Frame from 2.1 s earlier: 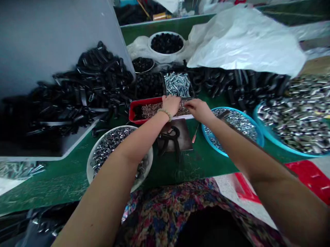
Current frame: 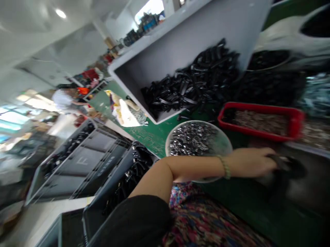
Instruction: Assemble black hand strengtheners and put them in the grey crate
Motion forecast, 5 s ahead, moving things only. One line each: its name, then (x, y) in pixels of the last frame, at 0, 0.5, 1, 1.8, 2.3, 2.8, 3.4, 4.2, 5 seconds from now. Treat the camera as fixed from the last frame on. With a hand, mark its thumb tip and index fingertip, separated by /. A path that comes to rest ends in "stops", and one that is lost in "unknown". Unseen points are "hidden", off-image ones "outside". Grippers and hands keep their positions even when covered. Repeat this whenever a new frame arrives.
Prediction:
left hand: (256, 153)/(253, 151) (275, 160)/(267, 159) (274, 166)/(270, 166) (270, 174)/(271, 170) (269, 175)/(268, 173) outside/(327, 133) (314, 140)/(321, 139) (285, 168)/(273, 163) (273, 164)/(276, 163)

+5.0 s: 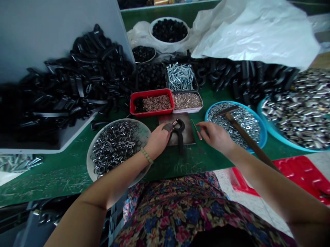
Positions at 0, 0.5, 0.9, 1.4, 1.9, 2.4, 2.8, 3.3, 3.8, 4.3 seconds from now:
small awl with reddish handle: (197, 131) (197, 128) (202, 133) (182, 129) (198, 121) (190, 129) (184, 128) (183, 125) (188, 129) (183, 126)
right hand: (198, 130)/(193, 128) (204, 135)/(194, 135) (197, 135)/(194, 134) (185, 124)/(184, 125) (202, 118)/(201, 120) (195, 127)/(194, 124) (187, 127)/(185, 124) (182, 114)/(184, 116) (191, 127)/(193, 126) (183, 125)/(184, 124)

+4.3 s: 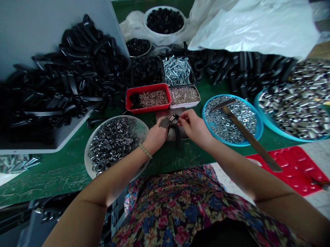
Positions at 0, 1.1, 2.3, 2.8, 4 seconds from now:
black hand strengthener: (174, 126) (176, 127) (171, 129) (170, 128) (177, 135)
wooden-handled hammer: (247, 135) (247, 135) (205, 142) (226, 133) (242, 137)
small awl with reddish handle: (180, 121) (197, 119) hidden (198, 119) (198, 119)
left hand: (167, 126)/(169, 122) (173, 123)/(170, 121) (162, 144)/(167, 135) (145, 122)/(147, 118) (160, 134)/(159, 130)
right hand: (181, 121)/(181, 119) (197, 124)/(191, 119) (191, 135)/(185, 120) (213, 125)/(211, 113) (190, 130)/(189, 136)

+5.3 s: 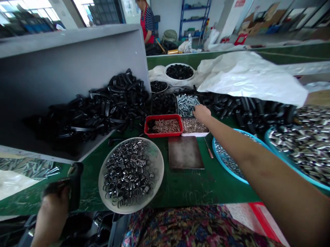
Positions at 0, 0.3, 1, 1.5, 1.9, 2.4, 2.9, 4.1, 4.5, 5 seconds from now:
silver bolt: hidden hidden hidden (188, 150) (187, 164) (180, 162) (190, 164) (208, 174) (205, 163) (194, 163)
small black knob: hidden hidden hidden (183, 147) (184, 168) (183, 166) hidden (213, 178) (211, 168) (199, 167)
metal coil spring: hidden hidden hidden hidden hidden hidden (185, 158) (205, 169) (199, 160) (189, 160)
right hand: (194, 112)/(195, 111) (191, 112)/(194, 108) (195, 107)/(195, 106) (187, 151)/(185, 149) (188, 166)/(187, 161) (183, 167)/(181, 163) (198, 177)/(188, 171) (216, 181)/(208, 174) (211, 171)/(207, 164) (202, 169)/(199, 164)

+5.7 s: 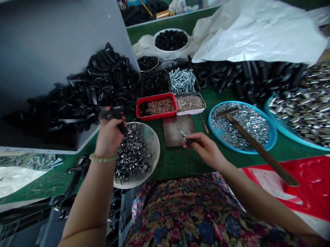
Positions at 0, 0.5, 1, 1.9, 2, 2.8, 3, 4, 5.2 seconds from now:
wooden-handled hammer: (254, 143) (254, 143) (254, 143) (254, 143) (254, 143) (254, 143) (254, 143) (254, 143) (253, 136)
silver bolt: (186, 139) (190, 142) (187, 150) (182, 144) (179, 144) (172, 146) hidden hidden hidden
small black knob: (190, 142) (195, 146) (190, 152) (187, 149) (184, 149) (176, 148) (173, 149) (179, 136) (178, 137)
metal coil spring: (183, 134) (185, 139) (182, 146) (175, 142) (172, 141) (166, 144) (167, 144) (179, 131) (179, 131)
black plastic strengthener handle: (118, 120) (174, 147) (176, 147) (171, 146) (167, 146) (162, 146) (165, 145) (176, 132) (177, 133)
left hand: (123, 119)/(114, 111) (185, 139)/(178, 133) (188, 152)/(185, 143) (182, 148)/(178, 132) (178, 146)/(175, 130) (170, 150)/(167, 131) (179, 157)/(168, 127) (176, 139)/(179, 127) (177, 139)/(176, 129)
right hand: (192, 144)/(187, 138) (196, 148)/(192, 144) (194, 162)/(188, 157) (188, 151)/(186, 140) (184, 149)/(181, 139) (176, 150)/(172, 136) (175, 149)/(176, 138) (166, 103)/(167, 103) (230, 122)/(231, 118)

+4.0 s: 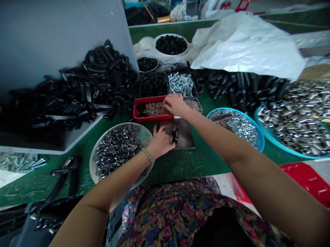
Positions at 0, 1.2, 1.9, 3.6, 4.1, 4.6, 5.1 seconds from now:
wooden-handled hammer: (227, 127) (244, 142) (237, 151) (251, 146) stops
left hand: (173, 142)/(176, 130) (174, 142)/(173, 132) (173, 141)/(174, 130) (184, 131)/(173, 127) (179, 127)/(173, 128) (180, 135)/(172, 128) (183, 136)/(172, 129)
right hand: (165, 105)/(166, 106) (224, 128)/(225, 124) (217, 128)/(214, 123) (287, 124)/(294, 122) (282, 128)/(282, 124) (269, 133)/(270, 131) (277, 127)/(277, 126)

